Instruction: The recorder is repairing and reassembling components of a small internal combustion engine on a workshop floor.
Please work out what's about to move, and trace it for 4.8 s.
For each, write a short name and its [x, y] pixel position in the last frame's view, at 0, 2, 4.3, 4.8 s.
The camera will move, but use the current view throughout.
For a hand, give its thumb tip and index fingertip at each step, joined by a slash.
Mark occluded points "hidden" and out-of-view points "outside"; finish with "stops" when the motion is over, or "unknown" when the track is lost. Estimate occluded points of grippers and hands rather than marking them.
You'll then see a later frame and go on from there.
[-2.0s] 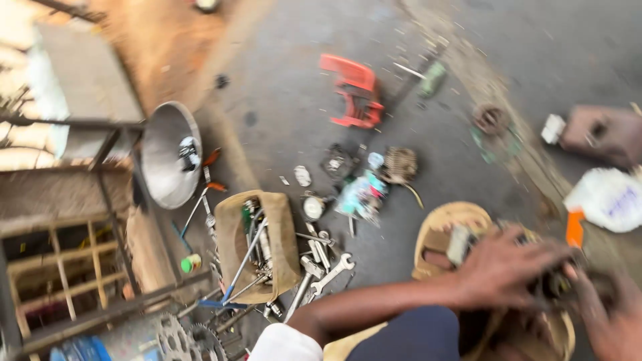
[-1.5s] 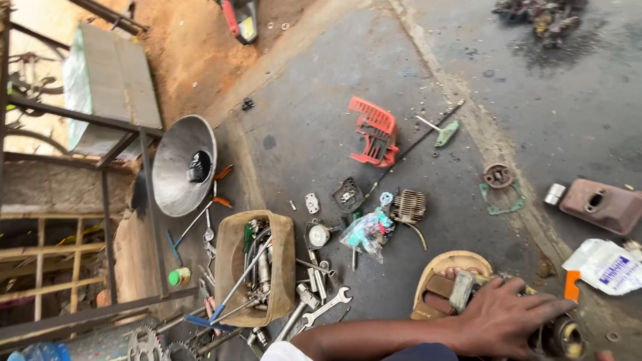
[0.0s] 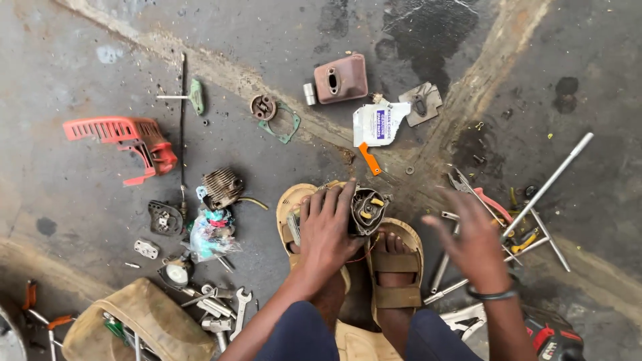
small engine block with cream housing: [353, 213] [338, 200] hidden hidden
left hand: [367, 239]/[349, 180] [369, 222]/[361, 200] unknown

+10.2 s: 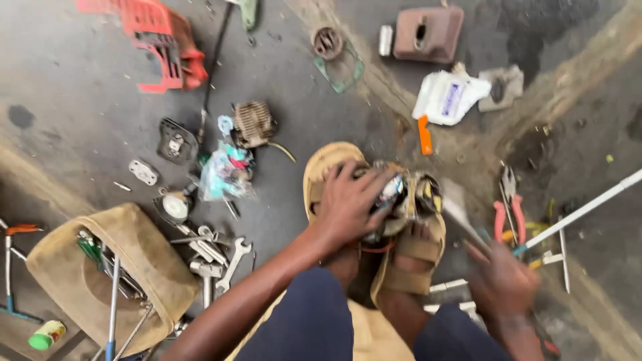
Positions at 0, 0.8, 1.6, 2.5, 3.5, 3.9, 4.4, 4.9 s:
L-shaped metal socket wrench: [465, 223] [444, 225] [491, 168] stops
blue and white rag wad: [390, 190] [393, 179] [389, 188] [376, 174] [376, 178] [376, 178] [370, 170] [354, 160]
left hand: [389, 201]/[394, 164] [392, 192]/[396, 153] [392, 204]/[396, 170] [387, 187]/[385, 157] [385, 190]/[387, 162] [382, 195]/[388, 165] [381, 182]/[381, 154] [360, 159]/[358, 143]
right hand: [463, 242]/[475, 248] [512, 261]/[513, 260] [464, 208]/[483, 186] [443, 203]/[439, 185] [431, 198]/[451, 192] [441, 207]/[443, 176] [428, 204]/[452, 192] [433, 197]/[454, 175]

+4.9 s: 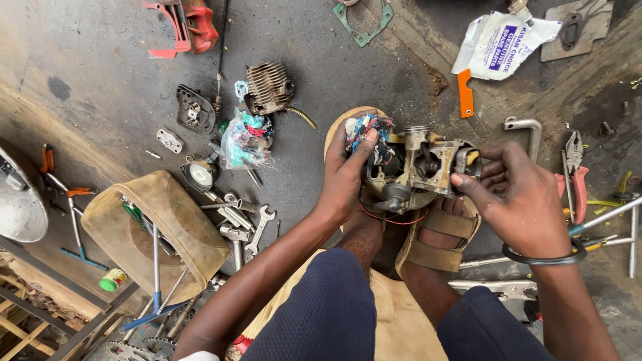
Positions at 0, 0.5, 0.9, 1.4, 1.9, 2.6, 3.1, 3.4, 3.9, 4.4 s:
small engine block with cream housing: [419, 170] [491, 167] [510, 170] [509, 228] [531, 226] [493, 222] [446, 204] [432, 214] [455, 218] [564, 251]
blue and white rag wad: [369, 136] [511, 133] [541, 126] [526, 291] [449, 215] [431, 190] hidden hidden hidden hidden
left hand: [374, 135]/[375, 117] [506, 146]/[508, 101] [547, 138]/[558, 95] [520, 299]/[543, 265] [459, 231]/[462, 205] [472, 207]/[460, 175] [422, 178]/[424, 179] [409, 183]/[418, 180] [403, 187]/[426, 205] [482, 225]/[520, 241]
right hand: [457, 179]/[485, 154] [512, 174]/[503, 163] [537, 192]/[532, 182] [528, 214]/[544, 191] [570, 208]/[562, 187] [527, 206]/[519, 181] [523, 203]/[501, 176] [494, 220]/[477, 195] [499, 238]/[508, 221] outside

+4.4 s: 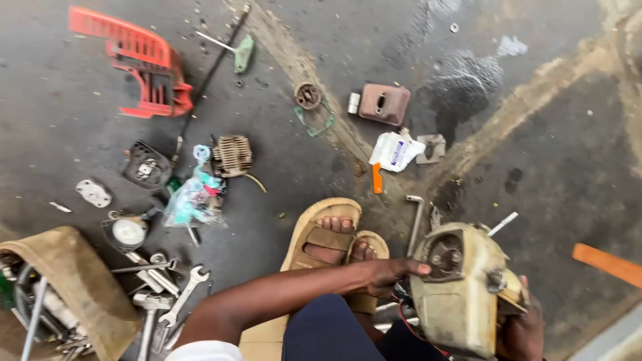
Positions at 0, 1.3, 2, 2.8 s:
small engine block with cream housing: [461, 289] [481, 300] [463, 288] [471, 285]
left hand: [427, 271]/[441, 283] [440, 271]/[458, 294] [431, 265]/[446, 275] [424, 261]/[421, 240]
right hand: [524, 295]/[511, 281] [540, 337]/[535, 306] [470, 344]/[530, 271] [473, 311]/[513, 284]

